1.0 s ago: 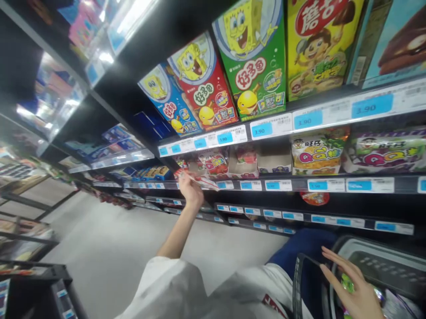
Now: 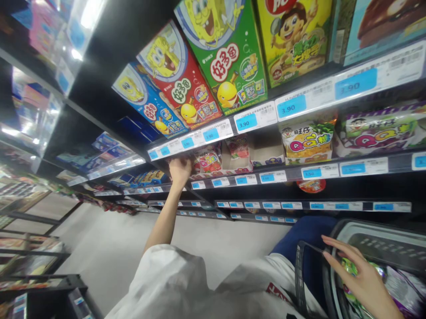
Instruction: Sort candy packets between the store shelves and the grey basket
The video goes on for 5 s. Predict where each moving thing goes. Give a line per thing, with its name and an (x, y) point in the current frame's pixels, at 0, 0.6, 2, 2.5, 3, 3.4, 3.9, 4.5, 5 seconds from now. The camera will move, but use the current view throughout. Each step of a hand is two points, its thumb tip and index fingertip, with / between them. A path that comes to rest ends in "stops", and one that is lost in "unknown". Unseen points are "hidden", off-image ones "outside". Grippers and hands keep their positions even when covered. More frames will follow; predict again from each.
red and white QQ candy packet: hidden hidden hidden hidden outside outside (385, 250) (358, 246) (356, 244)
left hand: (190, 161)/(189, 160) (193, 168)/(195, 166) (383, 292)/(380, 292) (387, 291)/(383, 292) (398, 281)/(409, 272) (393, 258)/(392, 237) (352, 225)/(352, 225) (344, 217)/(336, 215) (342, 214)/(335, 214)

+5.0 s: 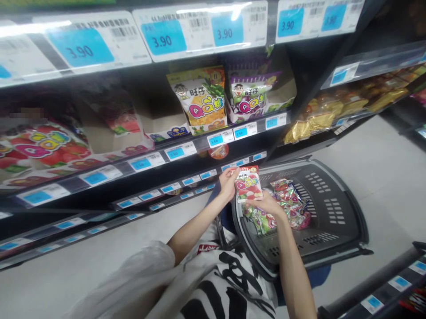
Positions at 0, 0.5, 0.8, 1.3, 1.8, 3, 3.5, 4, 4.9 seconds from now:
red and white QQ candy packet: (248, 184) (243, 176) (239, 176) (225, 185) (226, 186) (246, 176) (244, 175) (246, 175) (125, 174)
left hand: (239, 168)/(236, 169) (227, 163)/(231, 166) (225, 164)/(229, 164) unknown
right hand: (247, 201)/(247, 203) (244, 190)/(245, 189) (248, 190)/(244, 188) (245, 193)/(237, 193) (244, 193)/(237, 193) (250, 183)/(251, 181) (250, 183)/(250, 181) (247, 185)/(251, 183) (239, 194)/(233, 194)

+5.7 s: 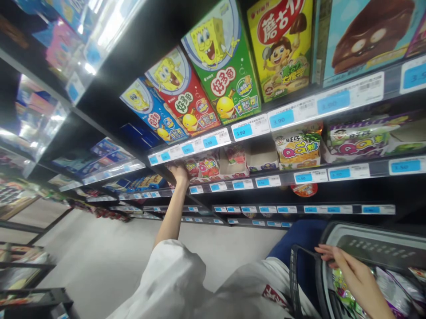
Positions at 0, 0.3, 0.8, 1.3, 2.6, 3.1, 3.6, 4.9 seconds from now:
red and white QQ candy packet: hidden hidden hidden hidden hidden hidden outside (391, 264)
left hand: (181, 161)/(179, 157) (185, 166)/(182, 161) (194, 175)/(197, 174) (192, 174)/(195, 172) (361, 270)/(361, 272) (362, 269)/(365, 271) (361, 265)/(377, 260) (369, 278)/(367, 230)
right hand: (331, 250)/(318, 247) (331, 250)/(319, 247) (325, 252)/(319, 247) (322, 252)/(317, 247) unknown

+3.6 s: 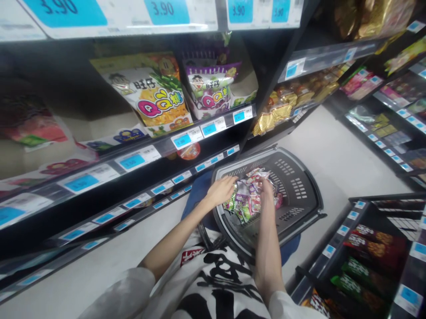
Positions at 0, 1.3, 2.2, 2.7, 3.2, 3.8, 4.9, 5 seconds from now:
red and white QQ candy packet: (258, 176) (242, 178) (244, 180) (245, 181) (246, 178) (220, 166) stops
left hand: (233, 187)/(238, 179) (236, 192)/(232, 165) (234, 191)/(236, 170) (234, 191)/(237, 175) (234, 192)/(242, 180) (215, 173)/(215, 163) (218, 173)/(213, 161) (219, 173)/(215, 162)
right hand: (256, 174)/(256, 178) (249, 172)/(249, 171) (256, 171)/(254, 173) (256, 170)/(254, 173) unknown

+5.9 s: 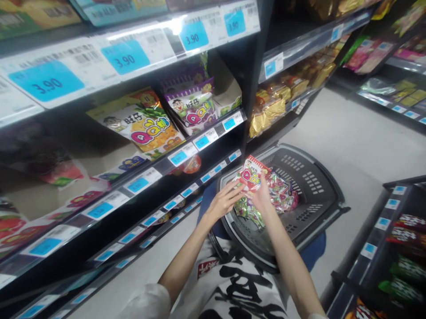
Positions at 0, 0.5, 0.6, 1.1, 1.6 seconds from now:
red and white QQ candy packet: (254, 175) (253, 175) (252, 175) (275, 188) (276, 191)
right hand: (262, 169)/(245, 171) (263, 170)/(246, 171) (262, 170)/(246, 171) (262, 178)/(264, 185) (260, 183)/(261, 191)

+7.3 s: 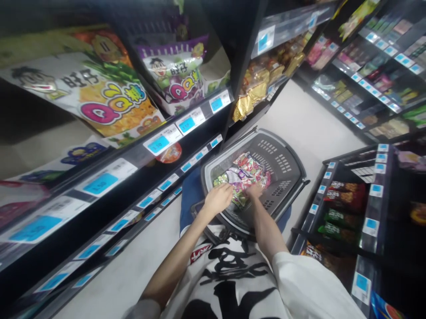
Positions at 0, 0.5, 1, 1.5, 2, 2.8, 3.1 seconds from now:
red and white QQ candy packet: hidden hidden (243, 181) (236, 161) (229, 173) (217, 169) (211, 180)
left hand: (232, 192)/(233, 192) (231, 190)/(234, 189) (231, 189)/(234, 188) (229, 182)/(222, 168) (220, 177)/(207, 169) (203, 171)/(197, 166) (196, 169)/(191, 168)

